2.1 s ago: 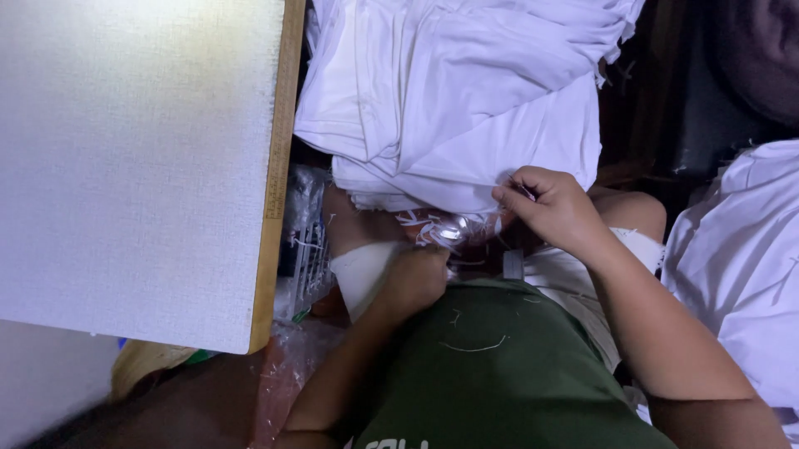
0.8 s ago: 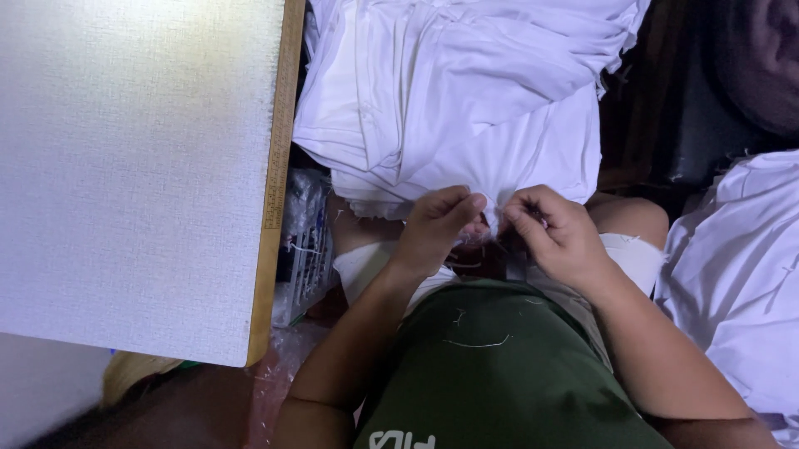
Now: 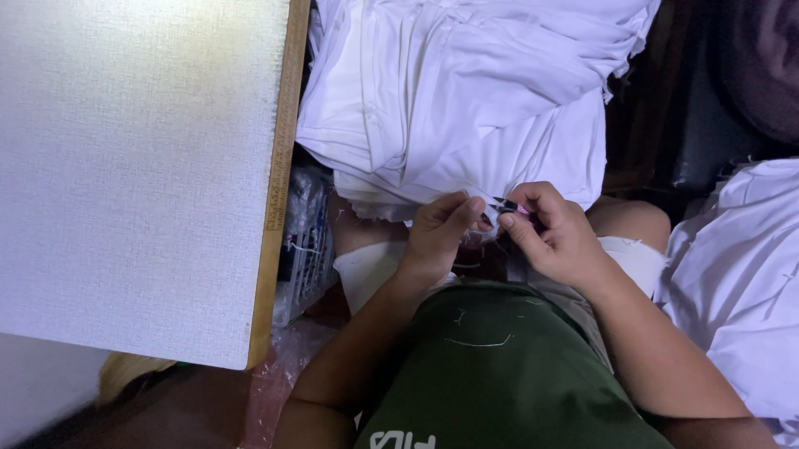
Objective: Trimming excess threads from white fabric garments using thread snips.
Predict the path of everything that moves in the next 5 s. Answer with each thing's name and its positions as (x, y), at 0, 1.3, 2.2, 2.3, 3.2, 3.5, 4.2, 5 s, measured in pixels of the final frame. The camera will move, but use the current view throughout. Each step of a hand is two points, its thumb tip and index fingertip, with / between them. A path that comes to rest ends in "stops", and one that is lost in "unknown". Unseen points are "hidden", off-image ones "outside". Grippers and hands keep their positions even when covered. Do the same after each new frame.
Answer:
thread snips with black blades: (516, 208) (523, 222) (519, 217) (510, 231) (538, 214) (522, 208) (547, 202) (526, 236)
left hand: (480, 200)/(478, 223) (468, 197)/(472, 218) (479, 200)/(484, 220) (476, 200)/(483, 217) (499, 215)/(496, 215) (498, 219)/(503, 214) (505, 208)/(505, 206) (495, 199)/(506, 208)
right hand: (503, 217)/(508, 200) (514, 233)/(523, 203) (517, 228)/(516, 204) (514, 238)/(509, 219) (514, 216)/(513, 205) (509, 211)/(510, 198) (525, 198)/(520, 204) (522, 217)/(511, 234)

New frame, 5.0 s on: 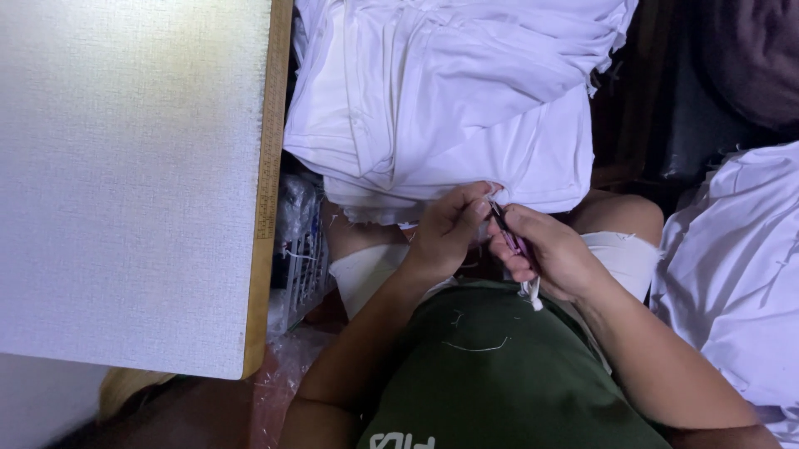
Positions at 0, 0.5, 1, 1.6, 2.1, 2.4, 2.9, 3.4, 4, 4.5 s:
thread snips with black blades: (512, 234) (537, 194) (532, 187) (537, 202) (451, 59) (477, 204) (502, 254) (502, 255) (497, 188) (478, 197)
left hand: (478, 199)/(490, 208) (481, 239)/(477, 255) (488, 233)/(461, 207) (499, 224)/(485, 210) (456, 236)/(447, 221) (439, 225)/(440, 225) (474, 216)/(479, 236) (453, 197)/(453, 217) (489, 234)/(488, 236) (492, 240)/(483, 253)
right hand: (507, 215)/(496, 233) (513, 196)/(514, 203) (509, 191)/(507, 202) (514, 206)/(513, 209) (432, 66)/(429, 71) (465, 213)/(472, 194) (494, 253)/(496, 239) (489, 255)/(498, 237) (480, 189)/(481, 193) (448, 217)/(464, 185)

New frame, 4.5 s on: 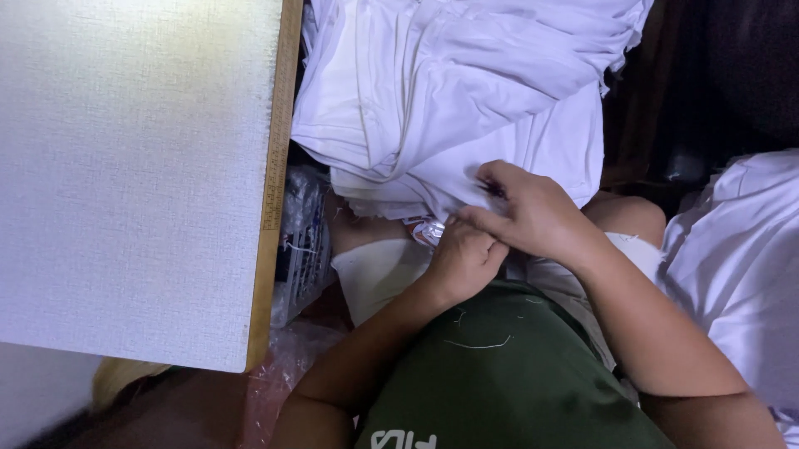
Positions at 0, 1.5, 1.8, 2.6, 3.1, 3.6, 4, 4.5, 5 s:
thread snips with black blades: (496, 190) (539, 219) (530, 227) (535, 230) (544, 244) (529, 249) (536, 238) (532, 207) (552, 200)
left hand: (505, 234)/(495, 247) (477, 192)/(467, 215) (479, 191)/(471, 216) (482, 194)/(474, 222) (484, 199)/(475, 230) (482, 196)/(475, 230) (482, 194)/(475, 228) (501, 219)/(514, 175) (519, 221)/(509, 201)
right hand: (464, 209)/(480, 178) (540, 227)/(539, 199) (523, 236)/(533, 208) (522, 238)/(534, 211) (532, 245)/(536, 221) (525, 251)/(524, 236) (530, 246)/(527, 223) (506, 206)/(515, 199) (530, 194)/(526, 199)

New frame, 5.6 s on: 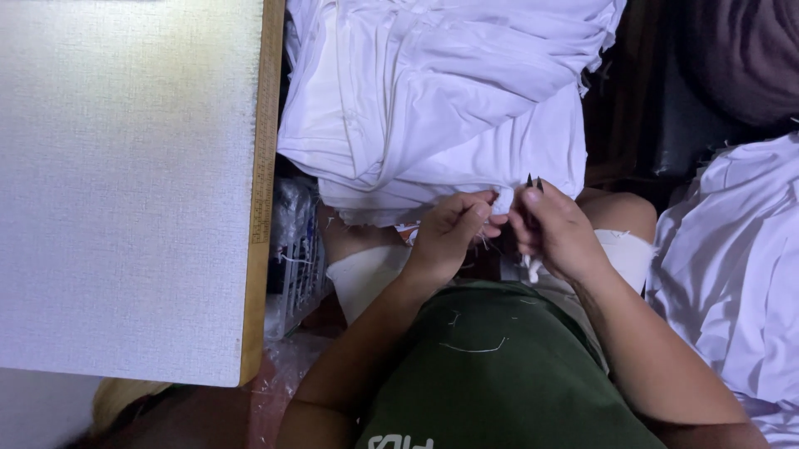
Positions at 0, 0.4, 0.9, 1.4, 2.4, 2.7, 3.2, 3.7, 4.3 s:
thread snips with black blades: (533, 202) (515, 244) (547, 209) (545, 199) (545, 195) (561, 188) (593, 188) (478, 172) hidden
white fabric garment: (469, 116) (470, 116) (469, 117) (469, 116) (466, 118) (464, 110) (476, 99) (476, 83) (451, 116)
left hand: (482, 206)/(490, 212) (485, 209)/(491, 226) (488, 222)/(490, 233) (507, 259)/(471, 277) (493, 244)/(460, 235) (497, 165)/(477, 175) (418, 35)/(387, 2) (439, 54)/(406, 36) (452, 162)/(372, 40)
right hand: (527, 190)/(518, 208) (511, 225)/(498, 243) (530, 211)/(523, 208) (520, 200)/(518, 200) (521, 194)/(517, 197) (534, 185)/(527, 182) (580, 184)/(578, 170) (479, 191)/(476, 162) (464, 163)/(453, 116)

